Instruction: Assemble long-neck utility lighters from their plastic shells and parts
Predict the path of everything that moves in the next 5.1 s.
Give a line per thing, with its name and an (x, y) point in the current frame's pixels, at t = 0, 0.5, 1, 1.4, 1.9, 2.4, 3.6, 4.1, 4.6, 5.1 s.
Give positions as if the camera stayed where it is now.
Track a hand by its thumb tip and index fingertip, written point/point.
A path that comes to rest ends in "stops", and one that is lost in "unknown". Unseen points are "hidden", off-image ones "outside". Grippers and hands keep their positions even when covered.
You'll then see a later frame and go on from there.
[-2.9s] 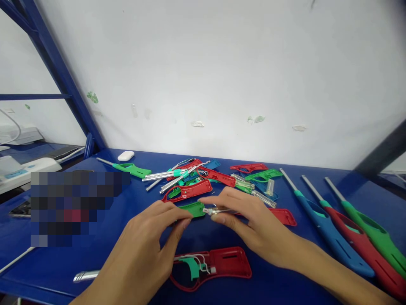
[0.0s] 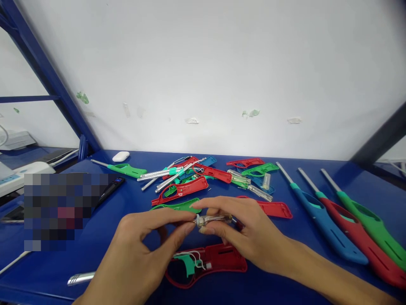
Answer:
clear lighter fuel tank: (216, 220) (217, 213) (218, 212) (222, 205) (215, 230) (214, 229) (210, 235) (208, 236) (205, 239) (209, 234)
red lighter body with metal neck: (199, 263) (206, 260) (211, 258) (204, 249) (191, 255) stops
left hand: (191, 220)/(198, 220) (197, 238)/(205, 249) (188, 245)/(203, 251) (178, 245)/(192, 252) (185, 233)/(193, 232) (185, 236)/(191, 237) (185, 237)/(194, 242) (184, 238)/(194, 241) (183, 236)/(193, 245) (183, 236)/(190, 241)
right hand: (201, 226)/(189, 210) (205, 217)/(195, 201) (206, 218)/(196, 201) (207, 208)/(199, 197) (201, 238)/(194, 237) (201, 236)/(194, 237) (199, 241)/(191, 239) (198, 243)/(192, 243) (198, 246)/(191, 242) (199, 240)/(192, 240)

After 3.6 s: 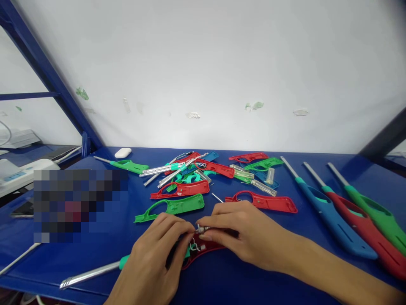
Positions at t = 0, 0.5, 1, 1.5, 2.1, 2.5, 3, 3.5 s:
left hand: (187, 231)/(197, 236) (187, 232)/(197, 236) (186, 230)/(195, 239) (185, 230)/(192, 235) (184, 232)/(195, 239) (183, 234)/(196, 242) (197, 257)/(192, 227) (189, 255)/(194, 238)

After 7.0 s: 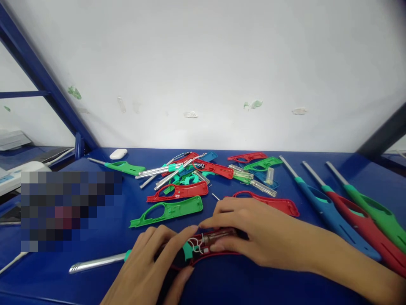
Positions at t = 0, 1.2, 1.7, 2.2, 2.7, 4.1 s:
red lighter body with metal neck: (193, 248) (200, 243) stops
red plastic cover shell: (183, 192) (183, 192) (183, 192) (183, 192) (183, 192) (194, 192)
right hand: (212, 242)/(200, 235) (210, 249)/(203, 247) (210, 249)/(204, 246) (210, 250)/(204, 248) (214, 213)/(195, 204) (219, 185)/(209, 186)

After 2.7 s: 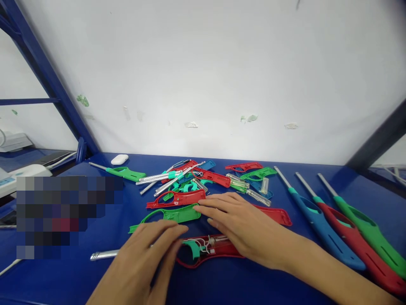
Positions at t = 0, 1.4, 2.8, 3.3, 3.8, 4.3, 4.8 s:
red lighter body with metal neck: (200, 249) (200, 249) (196, 252) (195, 252) (195, 252) (194, 250) (197, 238)
red plastic cover shell: (181, 199) (193, 200) (211, 247) (210, 247) (210, 247) (209, 247) (210, 237)
left hand: (177, 243)/(185, 227) (145, 208)/(150, 200) (171, 243)/(184, 239) (167, 245)/(178, 241) (169, 244)/(175, 252) (160, 245)/(169, 251) (167, 239)/(175, 216)
right hand: (212, 220)/(194, 211) (217, 193)/(208, 194) (226, 261)/(220, 248) (223, 263)/(217, 247) (221, 265)/(220, 249) (217, 258)/(218, 247) (207, 249)/(213, 252)

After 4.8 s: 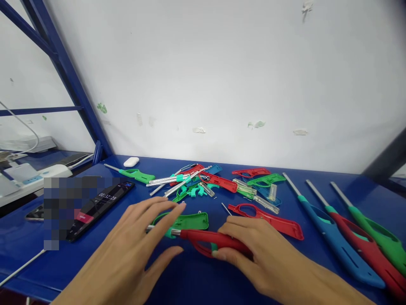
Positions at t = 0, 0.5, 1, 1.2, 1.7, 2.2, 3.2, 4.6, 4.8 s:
red lighter body with metal neck: (204, 241) (208, 249) (207, 252) (206, 254) (216, 249) (225, 207) (225, 207) (223, 263) (222, 264)
red plastic cover shell: (217, 240) (222, 247) (221, 251) (221, 253) (234, 256) (237, 217) (237, 216) (239, 269) (238, 271)
screwdriver with translucent purple handle: (228, 211) (228, 211) (228, 211) (228, 211) (228, 211) hidden hidden (232, 222) (241, 190)
left hand: (177, 238)/(184, 216) (172, 240)/(186, 246) (162, 243)/(183, 249) (169, 240)/(188, 247) (168, 227)/(189, 217) (163, 235)/(189, 221) (166, 233)/(190, 225) (199, 264)/(202, 262) (205, 271)/(205, 260)
right hand: (214, 252)/(220, 255) (215, 258)/(216, 260) (214, 263)/(217, 271) (212, 268)/(226, 286) (241, 260)/(205, 211) (223, 212)/(225, 186) (223, 221)/(223, 183) (232, 220)/(237, 225) (238, 204)/(241, 215)

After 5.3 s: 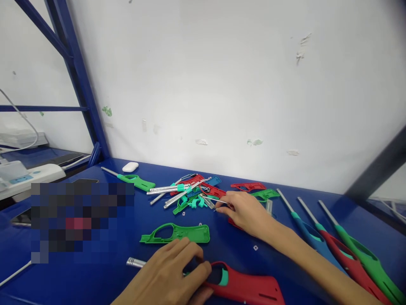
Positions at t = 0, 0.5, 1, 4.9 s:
screwdriver with translucent purple handle: (225, 203) (230, 211) (224, 235) (326, 243)
left hand: (202, 281)/(207, 275) (190, 250)/(203, 248) (182, 252)/(201, 253) unknown
right hand: (220, 209)/(217, 209) (216, 215)/(216, 220) (201, 251)/(204, 257) (284, 229)/(297, 272)

